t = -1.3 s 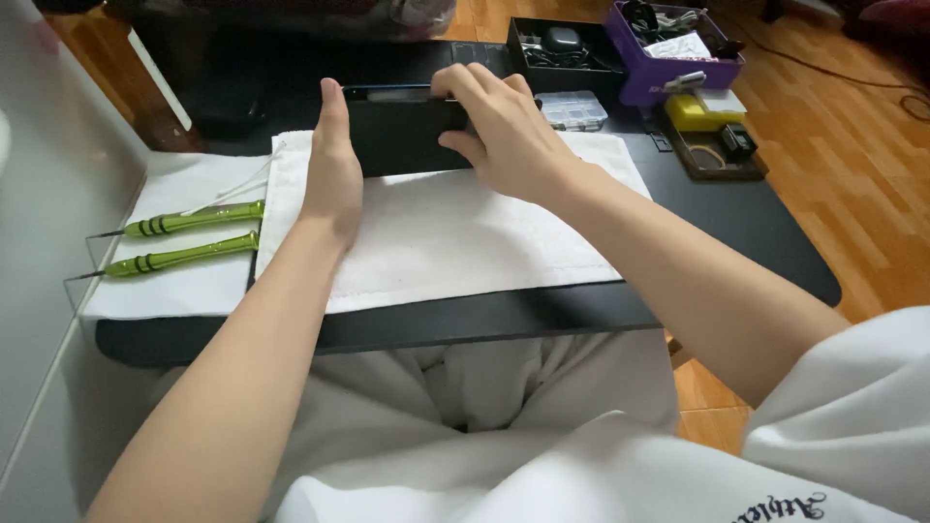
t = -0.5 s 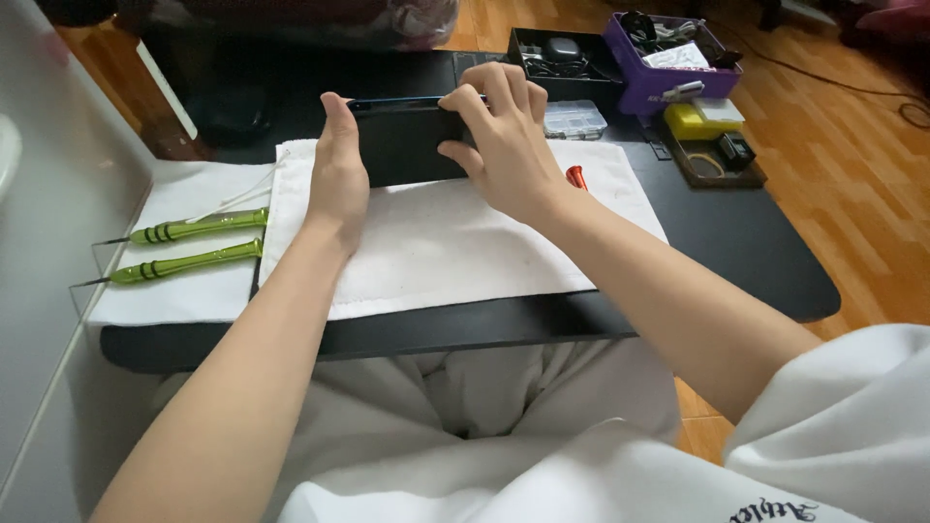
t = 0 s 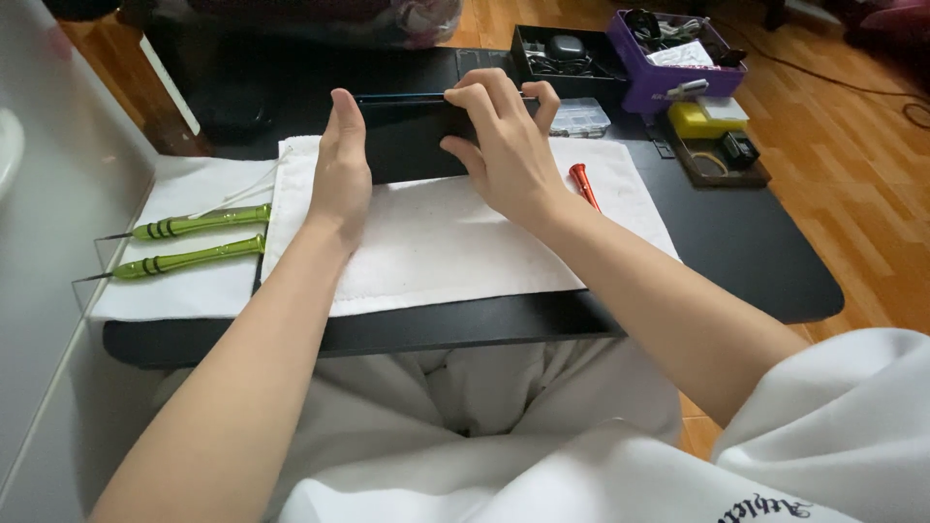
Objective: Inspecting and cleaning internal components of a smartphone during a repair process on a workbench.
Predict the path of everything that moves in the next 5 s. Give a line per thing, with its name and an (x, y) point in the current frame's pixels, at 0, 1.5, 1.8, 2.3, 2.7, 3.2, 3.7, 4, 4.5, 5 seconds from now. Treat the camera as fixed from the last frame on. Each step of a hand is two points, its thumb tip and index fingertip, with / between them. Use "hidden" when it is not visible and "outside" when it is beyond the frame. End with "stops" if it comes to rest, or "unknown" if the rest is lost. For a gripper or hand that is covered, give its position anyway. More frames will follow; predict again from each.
black smartphone with back cover removed: (436, 138) (437, 137) (439, 140) (441, 140) (443, 142) (440, 146) (461, 139) (512, 154) (511, 181) (509, 189)
left hand: (337, 94)/(342, 91) (356, 103)/(379, 114) (360, 101)/(380, 115) (360, 101)/(380, 119) (364, 105)/(380, 130) (371, 114)/(377, 148) (417, 163)/(405, 145) (488, 210)/(506, 166) (510, 255)/(535, 207) (517, 266)/(531, 223)
right hand: (452, 135)/(452, 104) (448, 149)/(506, 88) (450, 154)/(503, 99) (450, 153)/(509, 97) (451, 154)/(495, 94) (472, 146)/(495, 98) (496, 129)/(556, 80) (574, 97)/(528, 117) (542, 116)/(532, 127) (530, 137)/(528, 139)

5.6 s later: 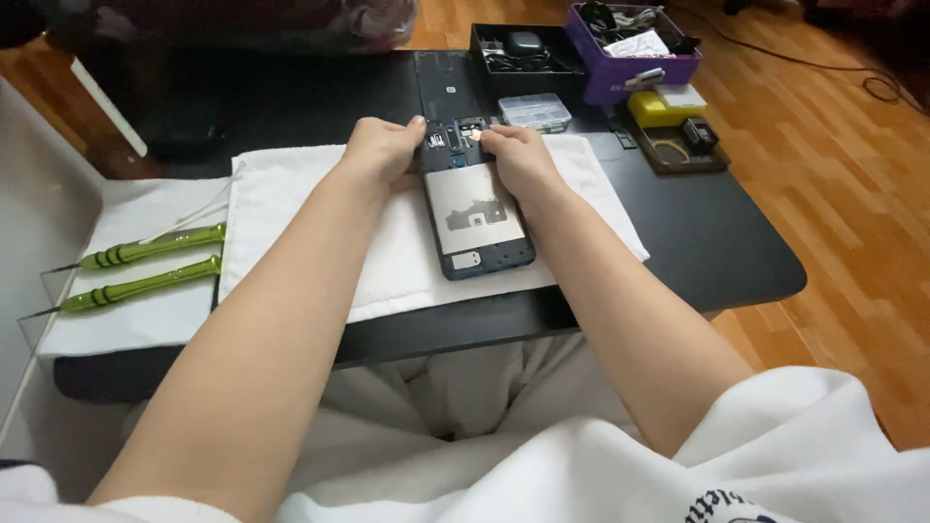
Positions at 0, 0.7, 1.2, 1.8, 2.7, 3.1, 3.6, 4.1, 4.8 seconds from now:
black smartphone with back cover removed: (472, 199) (483, 206) (456, 193) (425, 201) (394, 197) (375, 188) (387, 164) (391, 139) (386, 164)
left hand: (433, 123)/(427, 139) (456, 119)/(445, 141) (406, 121)/(398, 140) (385, 106)/(371, 144) (442, 123)/(415, 178) (404, 113)/(392, 161) (412, 210)/(436, 142) (413, 141)/(388, 150) (373, 130)/(383, 134)
right hand: (462, 144)/(459, 135) (459, 138)/(457, 133) (443, 149)/(439, 166) (420, 145)/(438, 193) (443, 140)/(436, 158) (449, 135)/(444, 167) (468, 129)/(464, 158) (499, 90)/(484, 113) (422, 134)/(403, 135)

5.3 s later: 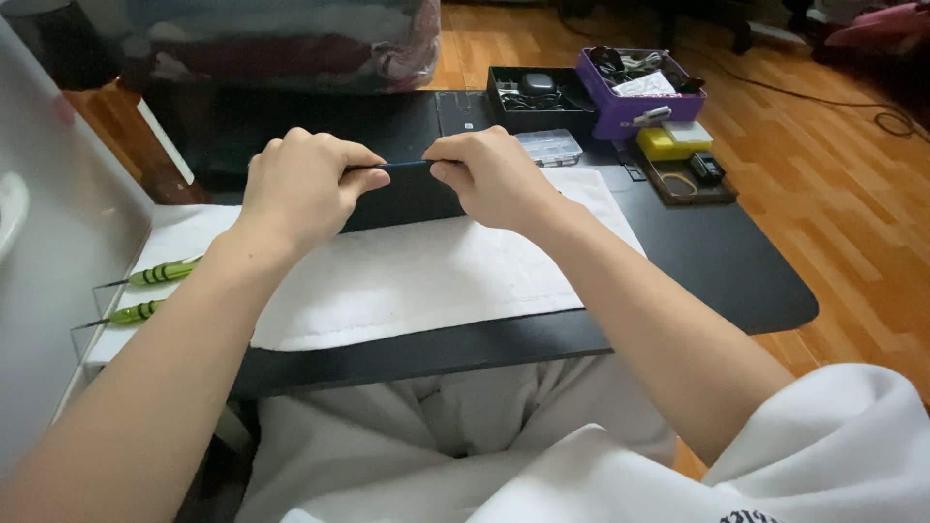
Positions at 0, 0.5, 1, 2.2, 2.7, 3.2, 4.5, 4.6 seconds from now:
black smartphone with back cover removed: (405, 195) (402, 195) (400, 196) (390, 182) (395, 174) (395, 168) (397, 131) (390, 116)
left hand: (372, 163)/(375, 160) (345, 177)/(347, 169) (343, 182)/(339, 164) (329, 184)/(328, 179) (373, 161)/(361, 164) (351, 139)/(351, 155) (410, 153)/(408, 177) (400, 144)/(400, 170)
right hand: (440, 167)/(423, 163) (444, 166)/(426, 164) (441, 168)/(423, 157) (446, 183)/(458, 172) (462, 165)/(456, 144) (450, 179)/(455, 154) (449, 166)/(456, 160) (445, 166)/(446, 172)

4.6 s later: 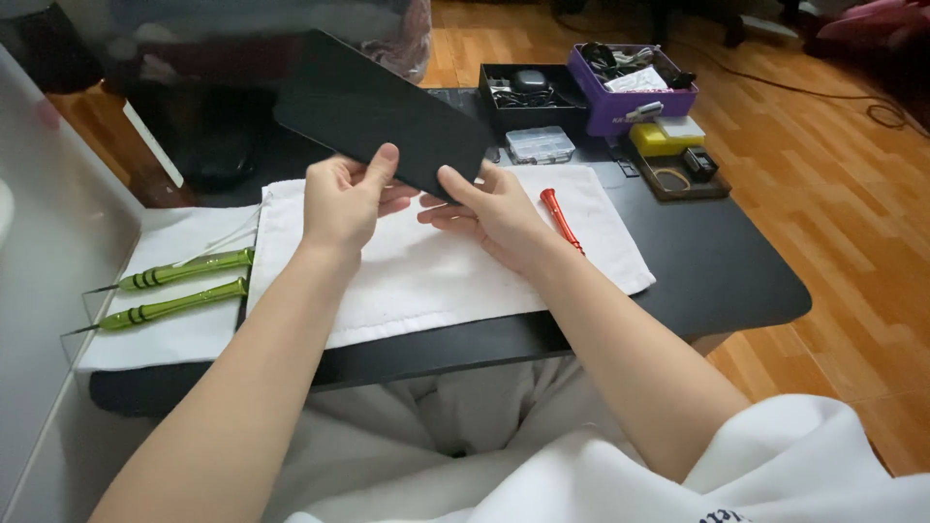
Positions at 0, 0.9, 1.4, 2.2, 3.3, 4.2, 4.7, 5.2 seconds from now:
black smartphone with back cover removed: (382, 116) (373, 106) (373, 150) (388, 197) (413, 211) (434, 208) stops
left hand: (393, 144)/(393, 170) (312, 110)/(330, 128) (293, 124)/(312, 133) (292, 140)/(313, 192) (333, 158)/(349, 214) (423, 151)/(412, 196) (469, 156)/(457, 186) (471, 156)/(457, 187)
right hand: (438, 166)/(440, 172) (438, 174)/(441, 212) (453, 164)/(439, 176) (489, 147)/(470, 178) (518, 143)/(499, 184) (513, 149)/(502, 178) (505, 154)/(501, 175) (505, 149)/(496, 182)

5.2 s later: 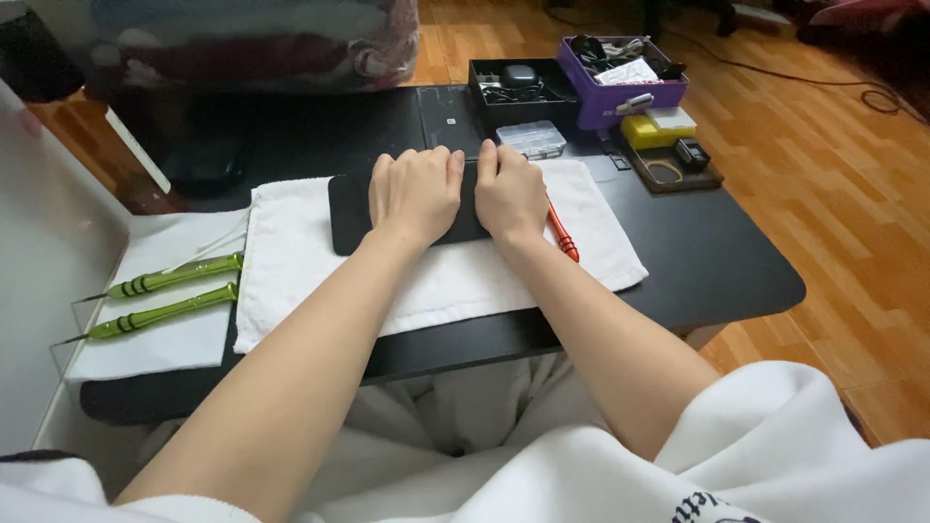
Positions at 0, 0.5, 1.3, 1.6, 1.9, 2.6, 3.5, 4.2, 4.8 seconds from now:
black smartphone with back cover removed: (418, 208) (419, 209) (421, 205) (421, 206) (421, 206) (418, 207) (413, 184) stops
left hand: (458, 152)/(445, 184) (468, 157)/(449, 173) (429, 157)/(412, 175) (431, 156)/(414, 175) (430, 155)/(412, 174) (352, 141)/(361, 197) (333, 132)/(346, 183) (319, 132)/(335, 180) (322, 136)/(342, 173)
right hand: (492, 143)/(485, 177) (488, 150)/(483, 174) (497, 147)/(485, 176) (490, 147)/(481, 176) (491, 146)/(482, 176) (499, 142)/(485, 176) (502, 137)/(490, 163) stops

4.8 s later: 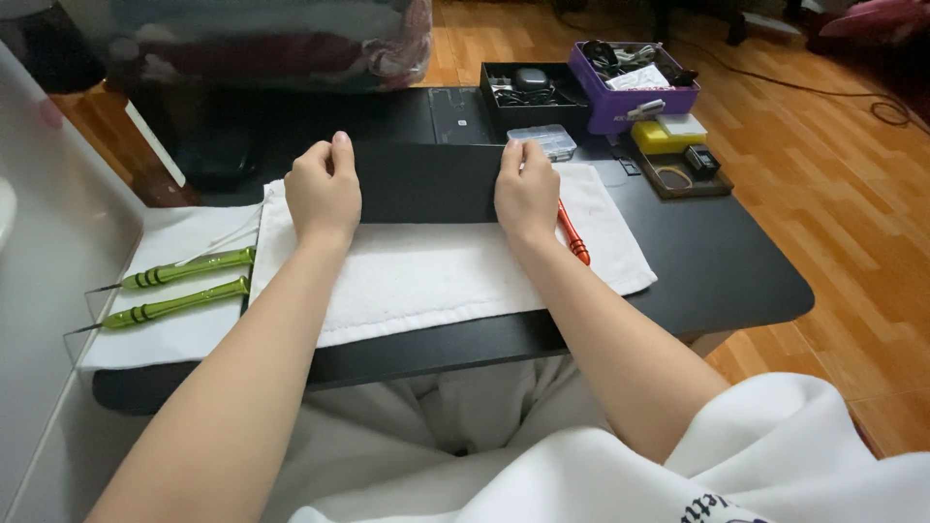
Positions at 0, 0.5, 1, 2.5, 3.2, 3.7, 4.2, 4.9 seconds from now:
left hand: (337, 134)/(355, 171) (343, 136)/(355, 164) (341, 136)/(353, 166) (346, 138)/(360, 171) (362, 138)/(367, 176) (338, 134)/(361, 183) stops

